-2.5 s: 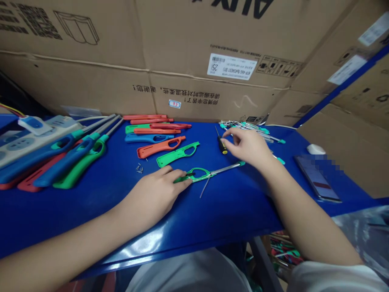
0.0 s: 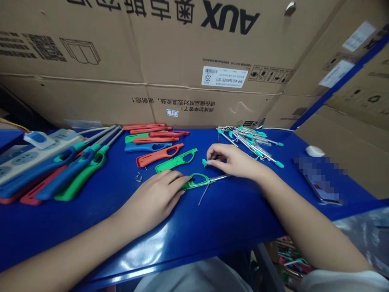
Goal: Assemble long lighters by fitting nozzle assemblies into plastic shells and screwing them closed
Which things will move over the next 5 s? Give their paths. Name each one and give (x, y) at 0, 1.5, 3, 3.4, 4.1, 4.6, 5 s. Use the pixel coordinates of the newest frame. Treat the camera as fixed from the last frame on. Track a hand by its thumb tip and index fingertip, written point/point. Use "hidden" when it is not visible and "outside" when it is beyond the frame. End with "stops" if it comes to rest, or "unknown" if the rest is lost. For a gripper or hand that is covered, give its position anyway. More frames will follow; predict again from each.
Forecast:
small teal trigger piece: (205, 163) (195, 179) (192, 181) (192, 182) hidden hidden hidden
left hand: (183, 190)/(191, 180) (183, 191)/(188, 183) (183, 191)/(187, 183) (183, 191)/(190, 180) (171, 192)/(194, 180) (180, 187)/(186, 181) (181, 186)/(185, 179)
right hand: (208, 162)/(209, 162) (203, 181)/(203, 183) (202, 184)/(203, 185) (200, 191)/(201, 187) (250, 139)/(246, 139) (265, 146)/(261, 146) (262, 141)/(256, 138)

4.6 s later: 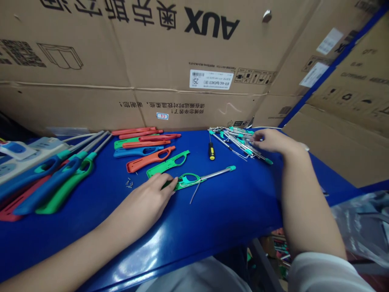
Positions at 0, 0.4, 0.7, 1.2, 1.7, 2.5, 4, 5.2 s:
small white and metal valve part: hidden hidden hidden hidden (183, 171) (176, 169) (177, 178) (180, 179)
left hand: (172, 190)/(179, 183) (173, 189)/(178, 182) (173, 190)/(177, 181) (174, 191)/(179, 180) (184, 190)/(185, 170) (179, 179)/(178, 175) (175, 178)/(182, 175) (178, 182)/(185, 183)
right hand: (254, 144)/(251, 144) (251, 139)/(246, 137) (257, 131)/(254, 128) (257, 149)/(254, 147) (179, 185)/(184, 175) (241, 151)/(242, 150) (186, 180)/(181, 178) (186, 178)/(187, 181)

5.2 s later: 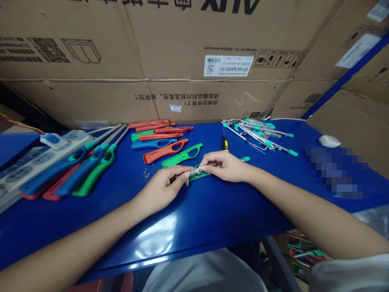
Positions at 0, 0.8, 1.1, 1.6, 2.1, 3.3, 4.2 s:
left hand: (192, 173)/(199, 175) (194, 174)/(199, 174) (192, 172)/(198, 170) (193, 172)/(198, 171) (195, 173)/(200, 174) (194, 173)/(198, 176) (187, 180)/(186, 178)
right hand: (200, 170)/(201, 173) (197, 168)/(205, 173) (198, 168)/(203, 170) (197, 169)/(202, 171) (196, 170)/(202, 171) (197, 171)/(202, 172) (200, 162)/(201, 166)

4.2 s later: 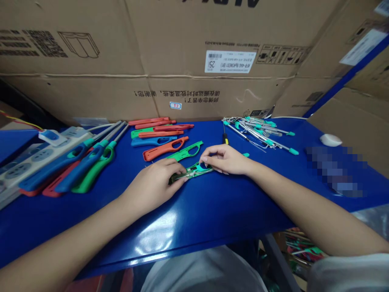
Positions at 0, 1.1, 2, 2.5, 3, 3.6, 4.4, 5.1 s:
green shell cover half: (183, 153) (183, 153) (183, 153) (183, 153) (183, 153) (183, 153) (183, 153) (193, 155)
left hand: (187, 178)/(186, 176) (187, 180)/(187, 178) (187, 178)/(185, 178) (186, 178)/(186, 178) (188, 180)/(188, 174) (190, 182)/(199, 175) (197, 191)/(209, 175) (193, 184)/(202, 169)
right hand: (200, 160)/(201, 164) (202, 177)/(191, 174) (202, 182)/(191, 176) (204, 174)/(198, 175) (212, 170)/(207, 169) (219, 165)/(214, 165) (217, 170)/(219, 170) (211, 157)/(209, 157)

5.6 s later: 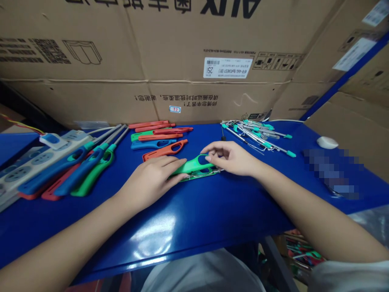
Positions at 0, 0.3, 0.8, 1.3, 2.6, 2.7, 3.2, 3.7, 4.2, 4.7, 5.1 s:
green lighter body with metal nozzle: (201, 174) (200, 174) (199, 175) (199, 176) (198, 175) (198, 174) (199, 166) (201, 167) (198, 168) (200, 173) (195, 163)
green shell cover half: (192, 165) (192, 171) (190, 173) (190, 173) (191, 173) (191, 171) (191, 165) (191, 167) (189, 169) (193, 172) (186, 164)
left hand: (187, 175)/(187, 163) (187, 179)/(185, 171) (185, 180)/(181, 173) (181, 181)/(181, 175) (181, 182)/(184, 174) (181, 180)/(185, 172) (184, 171)/(181, 168) (188, 176)/(183, 163) (187, 177)/(182, 174) (187, 180)/(184, 178) (180, 171)/(178, 168)
right hand: (204, 162)/(202, 157) (202, 176)/(198, 165) (200, 178)/(197, 168) (200, 180)/(199, 168) (203, 179)/(197, 168) (203, 176)/(198, 168) (206, 169)/(203, 160) (211, 159)/(214, 164) (206, 169)/(202, 167) (206, 177)/(198, 166) (230, 152)/(228, 152)

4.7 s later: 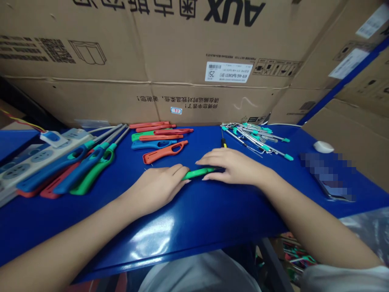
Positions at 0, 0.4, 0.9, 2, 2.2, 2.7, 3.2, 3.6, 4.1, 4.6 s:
black and yellow screwdriver: (223, 142) (223, 142) (223, 142) (223, 142) (223, 142) (220, 140) (224, 141) (227, 133) (188, 148) (170, 166)
green lighter body with metal nozzle: (199, 174) (195, 164) (197, 171) (193, 174) (198, 175) (201, 173) (206, 173) (212, 175) (209, 178) (203, 183)
green shell cover half: (193, 173) (186, 164) (190, 171) (186, 174) (191, 175) (191, 172) (195, 173) (203, 177) (202, 179) (200, 184)
left hand: (187, 181)/(184, 178) (180, 172)/(178, 168) (187, 179)/(186, 175) (186, 181)/(181, 182) (188, 183)/(194, 171) (184, 179)/(187, 170) (186, 180)/(189, 170) (191, 188)/(196, 177) (194, 190)/(197, 180) (195, 193)/(197, 184)
right hand: (205, 178)/(198, 167) (230, 154)/(227, 153) (206, 173)/(205, 168) (205, 174)/(206, 171) (210, 173)/(213, 170) (218, 155)/(219, 152) (223, 146)/(221, 137) (228, 128)/(227, 130) (197, 150)/(193, 143) (187, 168)/(180, 160)

